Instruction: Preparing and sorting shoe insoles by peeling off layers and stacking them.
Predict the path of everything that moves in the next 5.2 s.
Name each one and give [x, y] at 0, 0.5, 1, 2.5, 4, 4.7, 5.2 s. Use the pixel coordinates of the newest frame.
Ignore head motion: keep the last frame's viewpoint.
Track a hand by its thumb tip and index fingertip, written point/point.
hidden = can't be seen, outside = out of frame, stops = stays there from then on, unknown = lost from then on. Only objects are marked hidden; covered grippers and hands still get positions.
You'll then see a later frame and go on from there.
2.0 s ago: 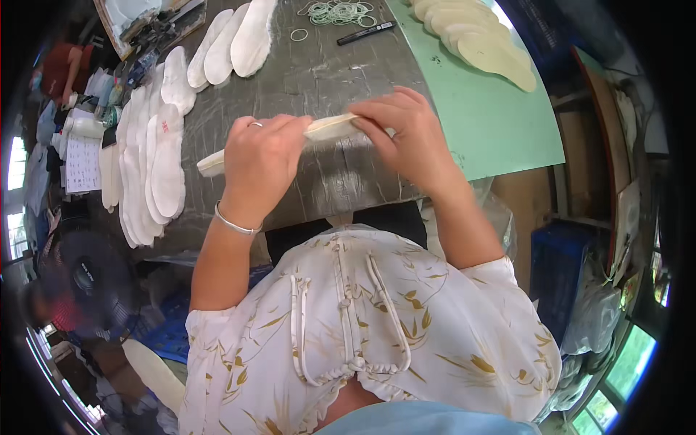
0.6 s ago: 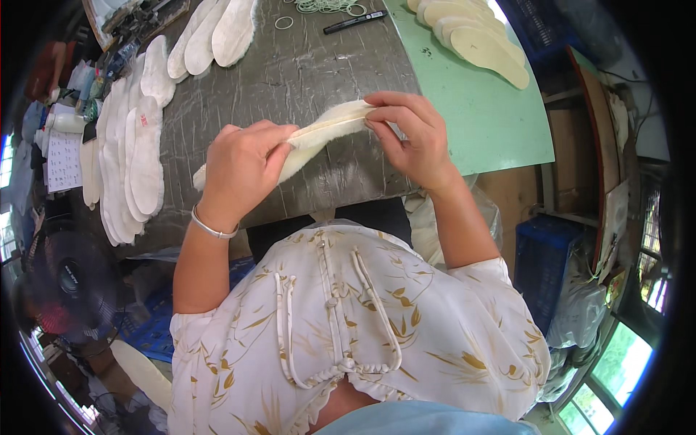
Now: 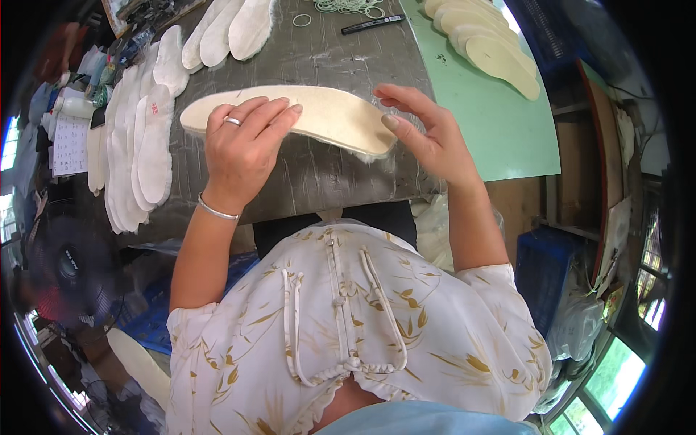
cream fleece-lined insole: [299, 113] [277, 107] [265, 111] [256, 114] [256, 116] [290, 116] [332, 128]
left hand: [279, 123]/[294, 110] [228, 139]/[207, 130] [256, 122]/[262, 98] [247, 123]/[256, 93] [260, 136]/[250, 98] [297, 135]/[251, 85] [301, 112]/[290, 109]
right hand: [387, 123]/[383, 91] [335, 148]/[329, 135] [332, 158]/[329, 127] [280, 124]/[283, 95] [284, 112]/[287, 92] [290, 94]/[291, 84] [351, 124]/[356, 106]

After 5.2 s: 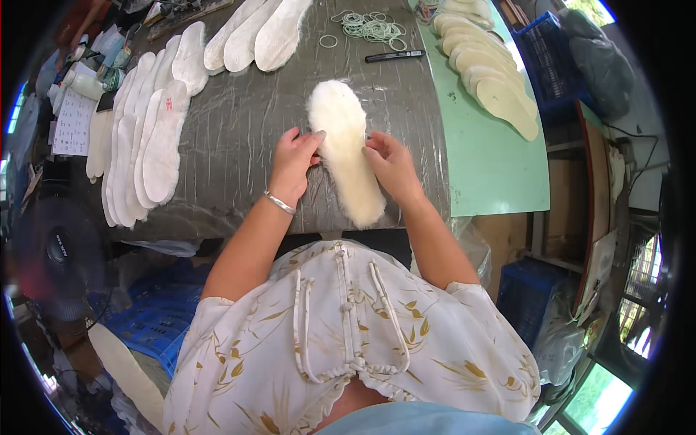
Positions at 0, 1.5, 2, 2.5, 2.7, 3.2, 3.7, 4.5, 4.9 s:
cream fleece-lined insole: [346, 152] [303, 183] [305, 185] [304, 186] [306, 188] [306, 188] [309, 190] stops
left hand: [320, 133]/[306, 128] [324, 176]/[326, 163] [323, 176]/[327, 168] [325, 178]/[326, 169] [330, 183]/[327, 170] stops
right hand: [365, 151]/[370, 134] [341, 176]/[346, 172] [355, 180]/[352, 171] [353, 180]/[353, 171] [354, 180]/[354, 173] [351, 177]/[357, 174] [356, 183]/[355, 176] [351, 177]/[356, 172] [356, 187]/[356, 176]

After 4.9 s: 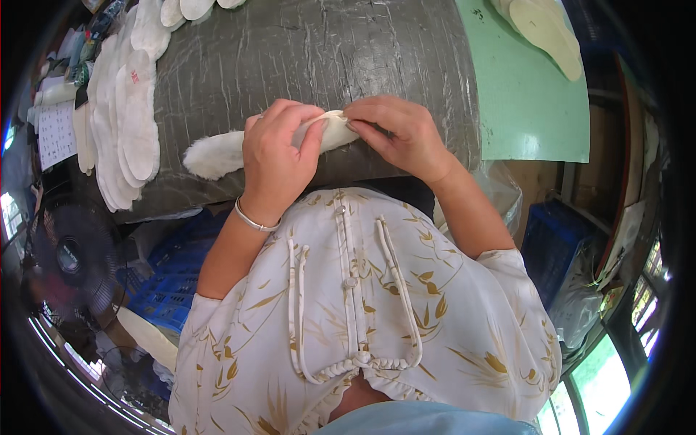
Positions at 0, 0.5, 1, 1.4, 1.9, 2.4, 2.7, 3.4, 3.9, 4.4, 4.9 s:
cream fleece-lined insole: [298, 139] [296, 142] [293, 142] [303, 155] [311, 145] [314, 149] [314, 136] [331, 111] [337, 112] [353, 122] [341, 132]
left hand: [319, 124]/[317, 114] [319, 125]/[318, 116] [319, 127]/[315, 118] [314, 122]/[311, 116] [313, 123]/[310, 111] [315, 131]/[312, 120] [312, 117]/[311, 104] [306, 52]/[314, 39] [311, 67]/[314, 48] [319, 72]/[326, 51] [315, 74]/[319, 58]
right hand: [355, 127]/[353, 115] [348, 127]/[354, 121] [346, 120]/[354, 118] [345, 117]/[351, 96] [356, 118]/[357, 109] [354, 110]/[358, 96] [362, 106]/[348, 84] [357, 61]/[369, 46] [359, 59]/[369, 56] [383, 50]/[368, 6] [386, 86]/[373, 67]

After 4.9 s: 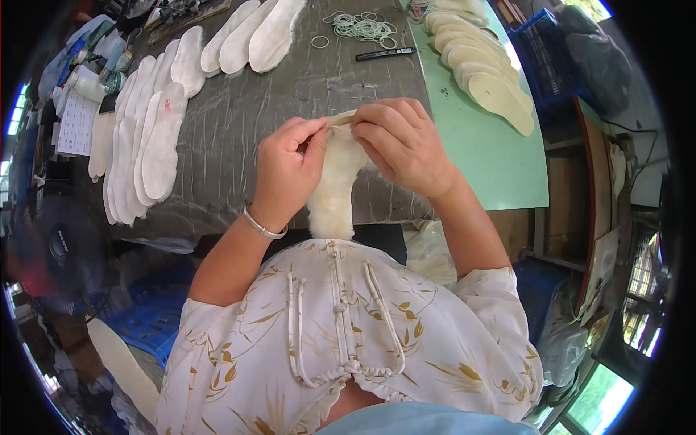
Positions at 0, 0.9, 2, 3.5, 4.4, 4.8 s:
left hand: [323, 133]/[327, 122] [319, 133]/[322, 120] [324, 148]/[326, 136] [324, 148]/[326, 134] [326, 148]/[325, 137] [319, 146]/[324, 137]
right hand: [369, 144]/[362, 129] [361, 136]/[355, 116] [358, 139]/[357, 131] [359, 144]/[360, 131] [359, 155]/[352, 137] [356, 151]/[348, 142]

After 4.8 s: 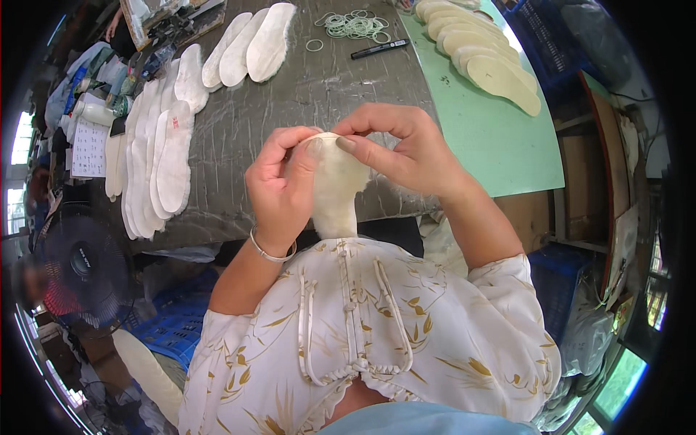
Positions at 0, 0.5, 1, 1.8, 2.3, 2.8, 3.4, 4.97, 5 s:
cream fleece-lined insole: [336, 183] [326, 165] [328, 157] [333, 144] [315, 135] [299, 123] [326, 136] [334, 159] [334, 159]
left hand: [315, 146]/[319, 137] [303, 109]/[308, 102] [296, 108]/[302, 99] [303, 120]/[303, 108] [285, 123]/[281, 103] [280, 126]/[276, 105] [314, 147]/[318, 125] [326, 113]/[324, 105] [326, 113]/[324, 106]
right hand: [350, 146]/[343, 139] [328, 106]/[326, 108] [318, 110]/[312, 101] [336, 121]/[333, 127] [352, 158]/[344, 161] [369, 153]/[359, 144] [330, 81]/[330, 76] [344, 108]/[343, 102] [344, 109]/[342, 102]

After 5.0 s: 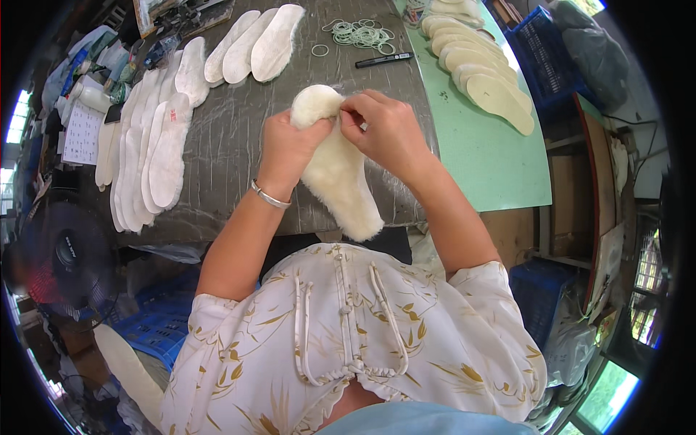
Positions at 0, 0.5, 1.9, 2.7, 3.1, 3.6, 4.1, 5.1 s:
cream fleece-lined insole: [335, 165] [328, 175] [323, 178] [350, 155] [370, 160] [384, 138] [381, 155] [492, 159]
left hand: [331, 119]/[328, 111] [322, 130]/[320, 122] [327, 143]/[326, 137] [297, 118]/[306, 115] [318, 128]/[326, 123] [347, 147]/[327, 91] [317, 156]/[316, 149] [351, 176]/[348, 146]
right hand: [349, 116]/[348, 109] [409, 78]/[408, 75] [411, 83]/[407, 83] [521, 269]/[526, 260] [495, 202]/[498, 198] [421, 159]/[411, 140] [440, 178]/[438, 171] [480, 148]/[476, 137]

